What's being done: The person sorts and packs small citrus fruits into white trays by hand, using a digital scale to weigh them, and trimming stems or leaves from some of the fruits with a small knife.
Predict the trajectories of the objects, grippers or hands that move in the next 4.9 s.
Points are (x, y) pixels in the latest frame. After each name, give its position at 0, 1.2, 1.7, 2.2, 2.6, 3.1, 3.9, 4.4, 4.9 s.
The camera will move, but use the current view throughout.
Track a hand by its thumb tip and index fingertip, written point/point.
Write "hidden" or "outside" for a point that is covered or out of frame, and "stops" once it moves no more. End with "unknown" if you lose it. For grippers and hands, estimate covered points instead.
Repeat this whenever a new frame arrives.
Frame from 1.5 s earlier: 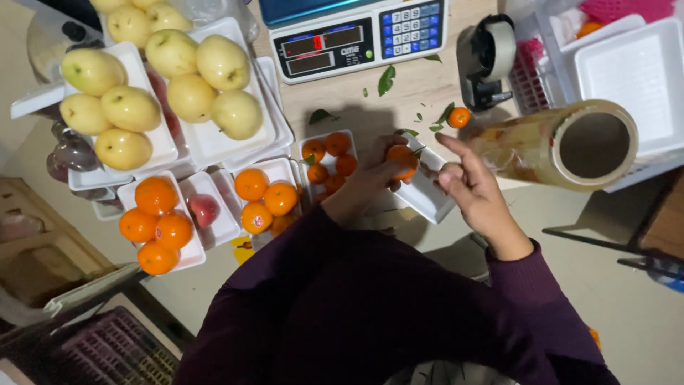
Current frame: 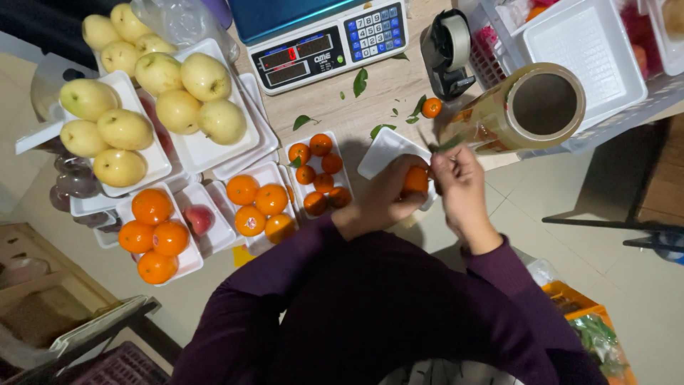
small knife: (425, 144) (527, 269) (565, 377) (590, 346) outside outside (553, 328) (522, 308) (493, 247)
small mandarin: (414, 181) (389, 130) (381, 133) stops
small mandarin: hidden hidden hidden hidden outside (578, 369) (503, 286) (508, 274) (472, 228)
left hand: (423, 190)/(423, 158) (405, 151)/(412, 124) (413, 210)/(418, 193) (396, 246)/(406, 235) (433, 272)/(442, 265) (599, 368)/(578, 340) (525, 279)/(512, 273) (520, 277)/(515, 251) (490, 241)/(477, 213)
right hand: (438, 156)/(438, 157) (511, 267)/(512, 263) (562, 366)/(561, 364) (570, 329)/(579, 341) outside (590, 384)/(598, 378) (552, 341)/(564, 309) (538, 316)/(543, 280) (494, 254)/(496, 235)

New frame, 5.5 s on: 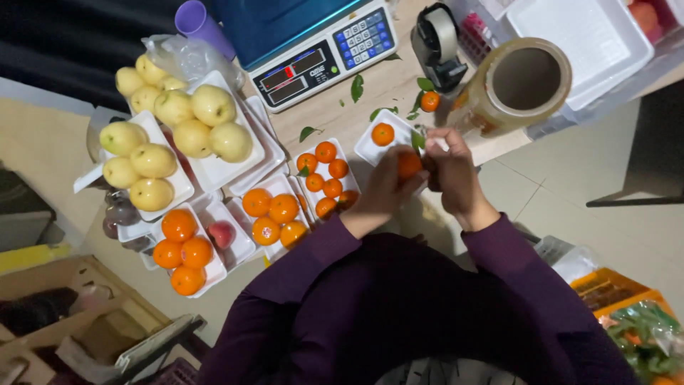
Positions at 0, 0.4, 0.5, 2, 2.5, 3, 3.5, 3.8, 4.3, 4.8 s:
small knife: (424, 139) (397, 95) hidden (395, 76) (451, 200) (576, 333) (586, 329) (591, 326) (599, 323) outside
small mandarin: (407, 164) (372, 153) (375, 153) (390, 164) (378, 157) (366, 146) (354, 136) (361, 141) (376, 148) (371, 143)
small white foam tray: (392, 148) (392, 148) (392, 148) (392, 148) (392, 148) (384, 163) (382, 156) stops
left hand: (423, 175)/(412, 150) (386, 160)/(374, 134) (391, 159)/(377, 137) (394, 174)/(387, 152) (378, 165)/(373, 139) (388, 146)/(389, 118) (378, 158)/(379, 131) (387, 166)/(390, 137) (404, 188)/(417, 160) (494, 257)/(504, 243)
right hand: (431, 138)/(426, 132) (394, 102)/(397, 84) (375, 128)/(369, 110) (401, 87)/(410, 61) (454, 211)/(455, 198) (575, 335)/(582, 329) (606, 350)/(615, 334) (571, 355)/(569, 350) (586, 316)/(597, 311) outside

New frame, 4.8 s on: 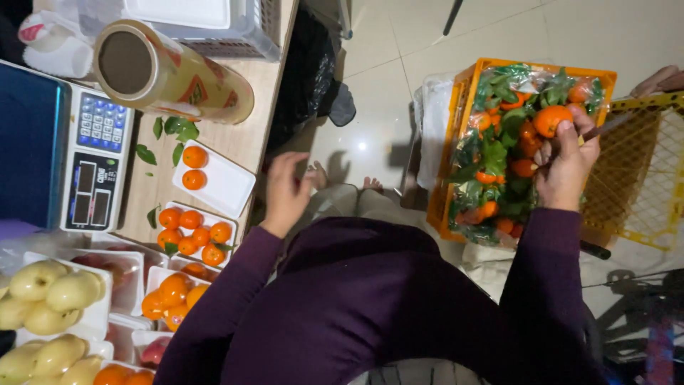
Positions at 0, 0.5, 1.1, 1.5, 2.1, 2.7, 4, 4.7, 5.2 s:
small knife: (604, 127) (464, 171) (379, 174) (335, 172) (236, 178) (165, 172) (144, 164) (127, 172) (83, 125)
plump mandarin: (553, 121) (421, 159) (348, 154) (321, 161) (225, 184) (180, 182) (137, 179) (138, 180) (159, 193)
left hand: (312, 173)/(309, 156) (426, 186)/(422, 134) (325, 165)/(347, 148) (293, 179)/(313, 155) (215, 197)/(205, 169) (173, 187)/(162, 176) (128, 181)/(118, 175) (126, 183)/(117, 172) (156, 203)/(132, 186)
right hand: (562, 122)/(569, 118) (429, 180)/(454, 140) (379, 188)/(376, 140) (341, 188)/(333, 156) (253, 187)/(226, 166) (187, 174)/(170, 170) (150, 166)/(137, 160) (136, 173)/(121, 169) (91, 129)/(72, 105)

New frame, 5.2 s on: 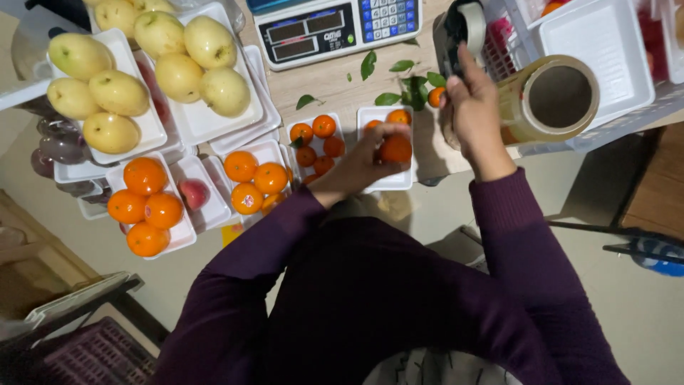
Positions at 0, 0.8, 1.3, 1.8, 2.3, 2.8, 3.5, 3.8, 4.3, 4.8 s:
small knife: (449, 66) (431, 140) (400, 117) (404, 123) (496, 282) (530, 315) (568, 353) (557, 342) (541, 327) hidden
plump mandarin: (395, 149) (380, 159) stops
left hand: (404, 167)/(405, 134) (387, 161)/(387, 132) (370, 130)/(375, 114) (374, 144)/(380, 119) (403, 139)/(412, 113) (412, 203)/(427, 189) (392, 212)/(401, 204) (401, 216)/(408, 209) (406, 221)/(414, 216) (397, 226)/(403, 220)
right hand: (454, 81)/(463, 48) (418, 152)/(419, 148) (402, 131)/(403, 104) (409, 137)/(413, 107) (492, 274)/(501, 263) (553, 372)/(562, 364) (553, 346)/(550, 352) (546, 369)/(534, 374) (539, 326)/(536, 329) (544, 324)/(548, 331)

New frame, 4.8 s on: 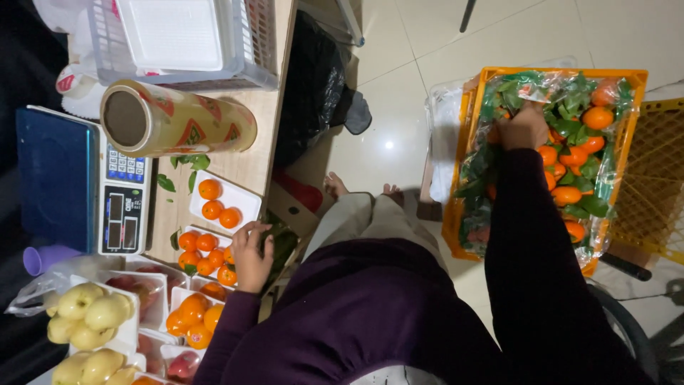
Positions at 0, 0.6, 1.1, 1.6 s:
small knife: hidden hidden (427, 204) (351, 205)
round mandarin: hidden (538, 134) (385, 205) (311, 216)
left hand: (271, 238)/(268, 231) (283, 225)/(285, 214) (370, 203)/(392, 185) (295, 210)/(324, 214)
right hand: (499, 117)/(514, 113) (518, 137)/(548, 125) (382, 237)/(388, 186) (329, 223)/(319, 210)

